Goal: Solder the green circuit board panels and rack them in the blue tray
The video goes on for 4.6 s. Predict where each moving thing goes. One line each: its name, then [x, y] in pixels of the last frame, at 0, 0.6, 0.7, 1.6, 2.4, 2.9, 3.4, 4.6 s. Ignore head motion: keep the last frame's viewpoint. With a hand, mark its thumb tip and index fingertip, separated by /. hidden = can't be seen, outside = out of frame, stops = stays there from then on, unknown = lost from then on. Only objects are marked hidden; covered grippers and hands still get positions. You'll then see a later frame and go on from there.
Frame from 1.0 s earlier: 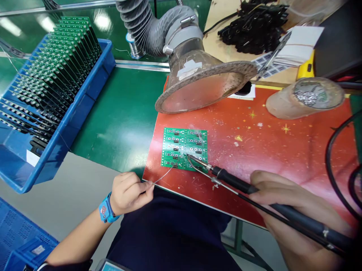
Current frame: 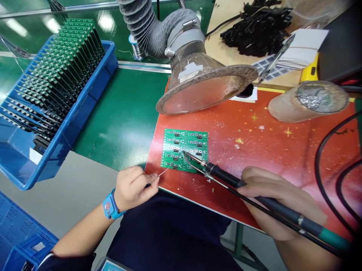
black and green soldering iron: [266, 202] [257, 187] [256, 187] [263, 198] [262, 187] [251, 174] [252, 180] [221, 163]
thin silver solder wire: [162, 173] [165, 162] [166, 162] [159, 157] [166, 159] [173, 148] [175, 147] [154, 139]
left hand: [154, 174]/[153, 178] [160, 162]/[158, 167] [160, 162]/[159, 166] [151, 161]/[154, 159] [161, 164]/[164, 159] [169, 154]/[170, 152] [171, 154]/[172, 150] [149, 144]/[152, 142]
right hand: [242, 190]/[240, 194] [231, 176]/[231, 175] [230, 176]/[231, 176] [238, 186]/[236, 189] [235, 176]/[235, 175] [229, 167]/[226, 164] [230, 171]/[227, 169] [206, 159]/[200, 156]

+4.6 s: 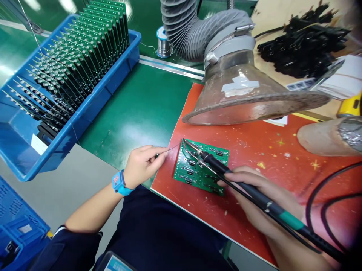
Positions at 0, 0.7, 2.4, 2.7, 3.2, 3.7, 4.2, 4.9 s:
black and green soldering iron: [250, 193] [253, 196] hidden [263, 217] [256, 219] [259, 225] [261, 230] [264, 237]
thin silver solder wire: [171, 148] [173, 150] [169, 161] [169, 161] [171, 162] [172, 166] [172, 173] [172, 179]
left hand: [165, 153]/[168, 151] [169, 153]/[171, 151] [162, 166]/[167, 161] [163, 167]/[167, 162] [165, 166]/[169, 162] [167, 170]/[171, 165] [170, 175]/[172, 168] [169, 177]/[165, 182]
right hand: [229, 182]/[225, 179] [232, 188]/[226, 186] unknown

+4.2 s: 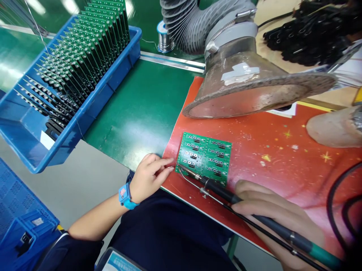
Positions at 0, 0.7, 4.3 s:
black and green soldering iron: [263, 219] [265, 224] [326, 204]
thin silver solder wire: [174, 166] [174, 171] [225, 144]
left hand: [172, 167]/[173, 161] [170, 170]/[167, 175] [218, 144]/[221, 144]
right hand: [249, 210]/[238, 212] [252, 213]/[238, 214] [296, 189]/[294, 188]

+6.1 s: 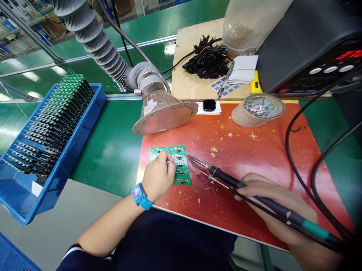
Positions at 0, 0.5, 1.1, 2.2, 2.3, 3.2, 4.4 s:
black and green soldering iron: [260, 200] [253, 195] [253, 196] hidden hidden [265, 229] [265, 228]
thin silver solder wire: [173, 158] [178, 156] [181, 158] [178, 170] [180, 172] [184, 174] [182, 178]
left hand: [169, 160]/[169, 162] [172, 160]/[175, 157] [174, 160]/[179, 158] [173, 171]/[170, 176] [174, 171]/[170, 176] [176, 176]/[177, 179] [176, 178]/[176, 184]
right hand: [244, 193]/[240, 194] [238, 191]/[232, 190] [237, 192]/[231, 191] unknown

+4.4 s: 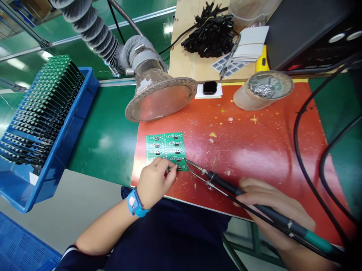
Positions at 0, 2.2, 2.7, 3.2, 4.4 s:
black and green soldering iron: [260, 209] hidden hidden [231, 165] [213, 163]
thin silver solder wire: [179, 165] [140, 162] [140, 158] [149, 142] [151, 140]
left hand: [173, 165]/[172, 170] [133, 170]/[142, 163] [133, 165]/[137, 158] [145, 146]/[147, 144] [148, 142]/[150, 142]

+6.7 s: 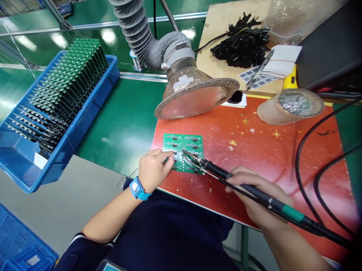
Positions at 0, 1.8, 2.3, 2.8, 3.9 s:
black and green soldering iron: [249, 189] hidden hidden hidden [255, 217]
thin silver solder wire: [175, 151] [182, 163] [170, 167] [174, 174] [177, 173]
left hand: [172, 154]/[173, 155] [177, 172]/[181, 162] [164, 175]/[168, 166] [166, 181]/[172, 173] [170, 179]/[174, 175]

